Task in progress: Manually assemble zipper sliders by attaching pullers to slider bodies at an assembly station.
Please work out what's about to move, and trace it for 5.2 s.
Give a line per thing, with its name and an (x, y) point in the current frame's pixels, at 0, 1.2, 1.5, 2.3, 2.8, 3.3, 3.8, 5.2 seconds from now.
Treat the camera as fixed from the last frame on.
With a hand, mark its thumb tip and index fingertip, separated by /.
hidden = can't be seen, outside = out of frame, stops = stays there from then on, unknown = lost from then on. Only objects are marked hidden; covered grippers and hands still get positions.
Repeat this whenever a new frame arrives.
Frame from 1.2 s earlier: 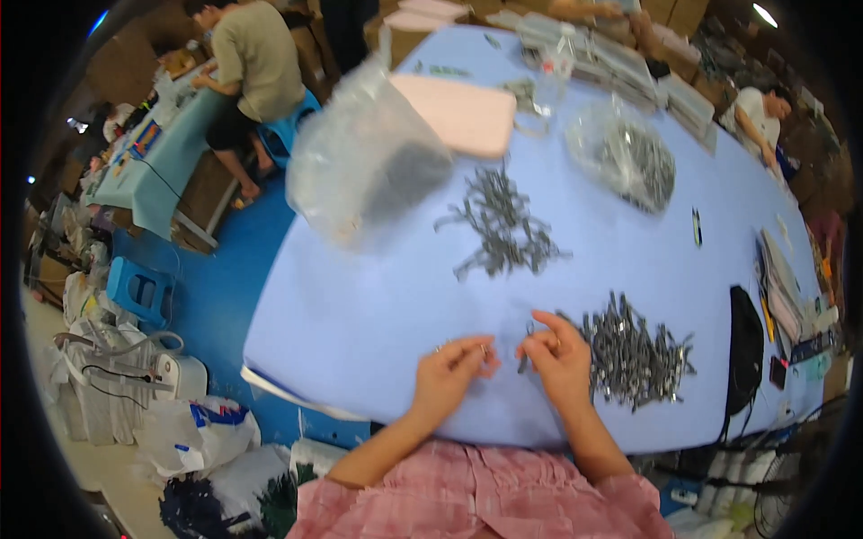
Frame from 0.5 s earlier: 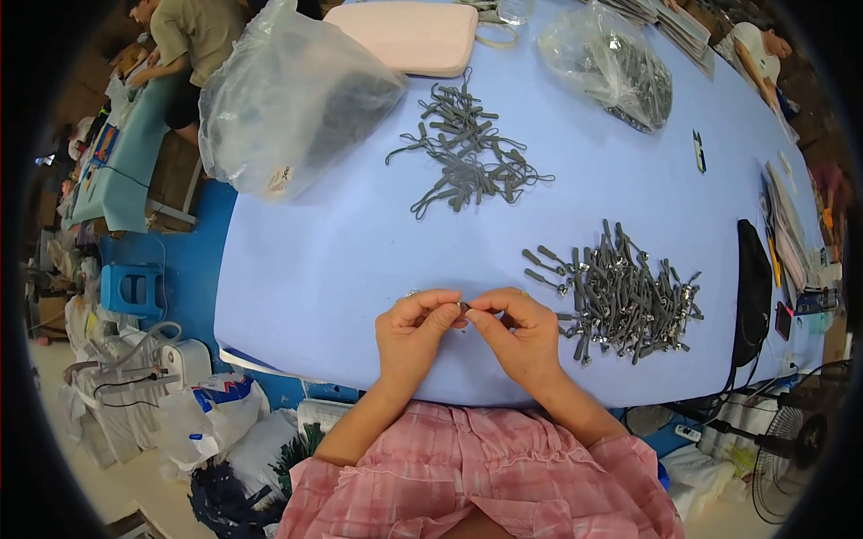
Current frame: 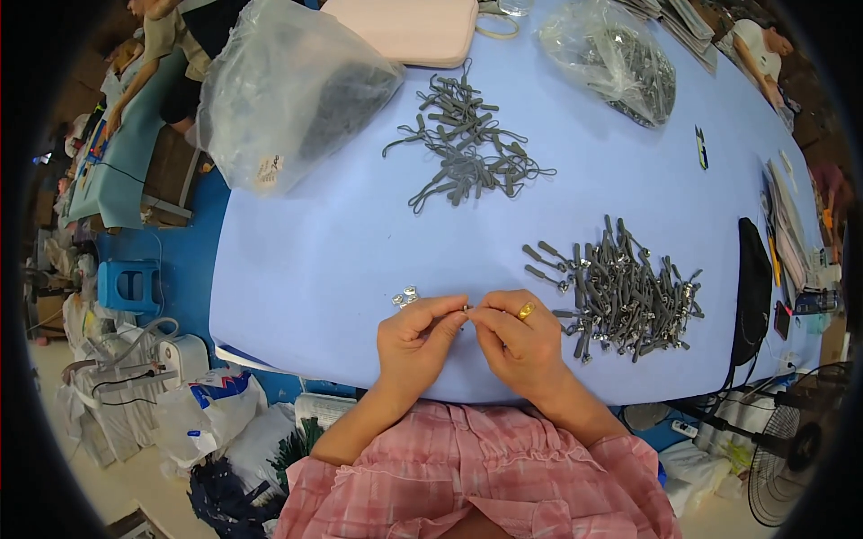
grey corded zipper puller: (471, 310) (477, 333) (482, 337) (457, 306) (475, 300) (491, 295) (482, 307) hidden
small silver slider body: (464, 309) (457, 326) hidden hidden hidden (474, 302) (475, 312) hidden
left hand: (460, 315)/(463, 299) (452, 323)/(455, 320) (444, 315)/(447, 312) unknown
right hand: (485, 316)/(482, 308) (468, 330)/(474, 323) (469, 334)/(473, 325) (462, 318)/(458, 308) (492, 304)/(491, 288) (511, 297)/(507, 281) (493, 308)/(496, 299) (469, 325)/(468, 321)

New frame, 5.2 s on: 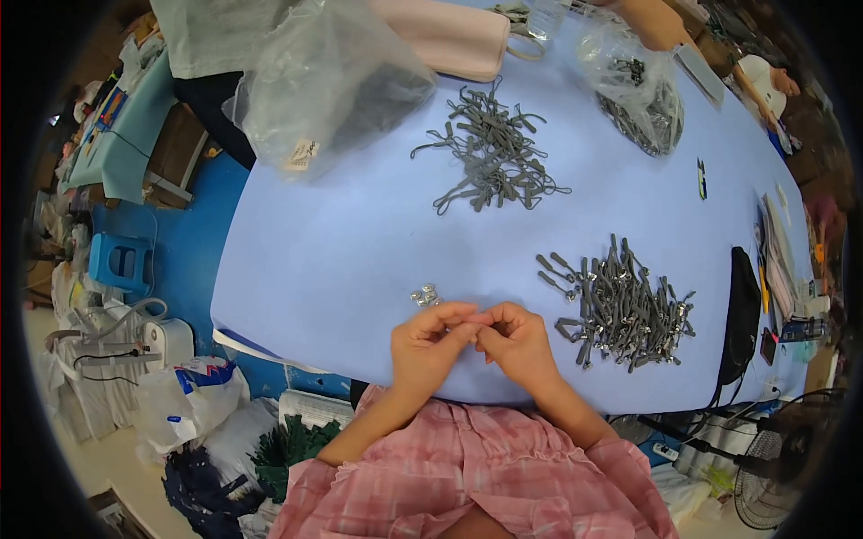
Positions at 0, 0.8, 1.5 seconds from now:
left hand: (469, 327)/(470, 299) (473, 326)/(481, 328) (443, 316)/(438, 291)
right hand: (478, 324)/(478, 320) (514, 363)/(517, 350) (462, 212)/(448, 206)

